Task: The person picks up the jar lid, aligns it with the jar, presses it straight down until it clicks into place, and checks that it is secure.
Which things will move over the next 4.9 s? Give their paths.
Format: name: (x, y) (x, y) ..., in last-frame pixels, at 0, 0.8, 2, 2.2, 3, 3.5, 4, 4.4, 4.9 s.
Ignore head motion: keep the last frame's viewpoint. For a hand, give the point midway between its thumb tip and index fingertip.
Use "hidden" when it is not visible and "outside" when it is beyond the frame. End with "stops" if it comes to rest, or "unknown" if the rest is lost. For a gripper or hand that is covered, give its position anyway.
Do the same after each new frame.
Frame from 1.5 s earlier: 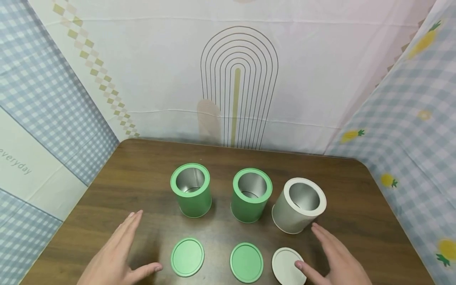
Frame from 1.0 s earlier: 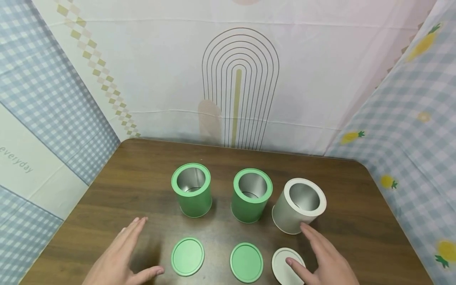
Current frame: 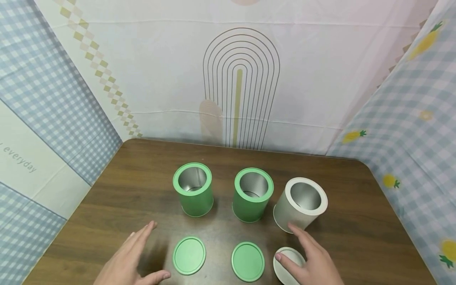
left hand: (166, 245) (170, 250) (180, 255) (181, 256) (182, 256) (183, 257) (184, 256) stops
right hand: (283, 239) (263, 244) (238, 247) (233, 249) (223, 252) (220, 254) (215, 257) (211, 257) (207, 259)

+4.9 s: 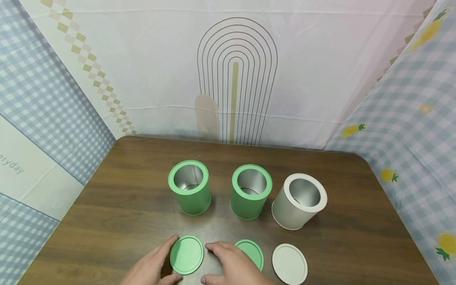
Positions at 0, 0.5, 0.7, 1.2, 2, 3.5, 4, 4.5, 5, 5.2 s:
round green tin lid: (187, 255) (187, 255) (187, 255) (186, 254) (186, 252) (190, 249) (189, 249) (189, 251) (189, 247) (188, 244)
right hand: (205, 260) (203, 263) (203, 263) (201, 264) (201, 259) (203, 248) (203, 248) (201, 249) (201, 247) (201, 244)

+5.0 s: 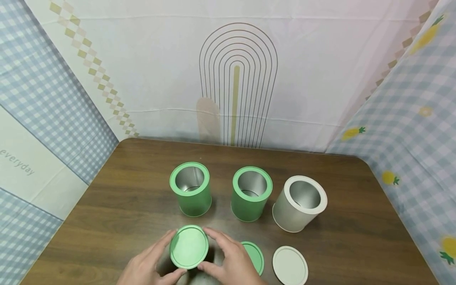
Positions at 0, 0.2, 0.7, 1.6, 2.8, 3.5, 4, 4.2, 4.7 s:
round green tin lid: (190, 247) (189, 244) (190, 237) (190, 234) (188, 233) (188, 228) (186, 224) (186, 222) (186, 219)
left hand: (185, 249) (184, 247) (182, 240) (182, 236) unknown
right hand: (202, 247) (202, 244) (202, 237) (202, 234) (202, 233) (201, 229) (199, 225) (199, 223) (198, 221)

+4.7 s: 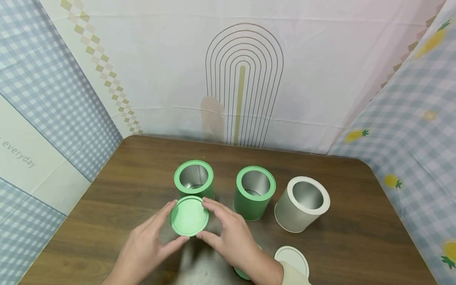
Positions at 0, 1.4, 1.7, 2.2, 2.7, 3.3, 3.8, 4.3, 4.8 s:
round green tin lid: (190, 216) (190, 206) (190, 204) (191, 199) (191, 196) (191, 191) (191, 188) (190, 186) (190, 183)
left hand: (182, 218) (184, 209) (183, 208) (184, 203) (185, 199) (186, 194) (185, 191) (185, 188) (185, 185)
right hand: (202, 219) (202, 210) (202, 208) (203, 202) (203, 197) (204, 192) (203, 189) (202, 186) (202, 184)

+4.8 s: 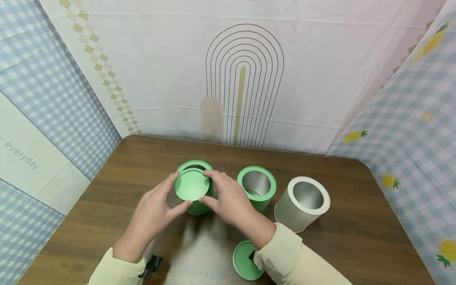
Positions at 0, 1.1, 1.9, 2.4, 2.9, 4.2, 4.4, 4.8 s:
round green tin lid: (192, 184) (192, 181) (192, 178) (193, 177) stops
left hand: (186, 187) (186, 183) (188, 180) (188, 177) stops
right hand: (203, 186) (203, 182) (203, 179) (203, 176) stops

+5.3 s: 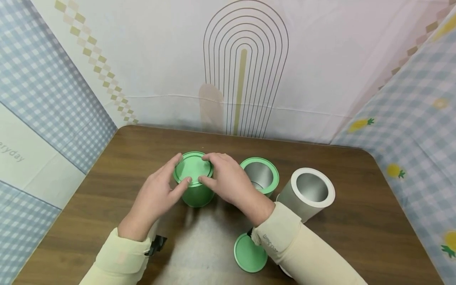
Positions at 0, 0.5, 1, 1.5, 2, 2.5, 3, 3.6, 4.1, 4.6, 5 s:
left hand: (187, 167) (193, 170) (200, 183) (210, 200) (220, 212) (227, 219) (233, 226) (234, 228) (233, 232) (237, 239) (238, 245)
right hand: (203, 168) (206, 171) (214, 180) (220, 196) (229, 207) (233, 217) (236, 224) (238, 229) (245, 233) (249, 240) (252, 243)

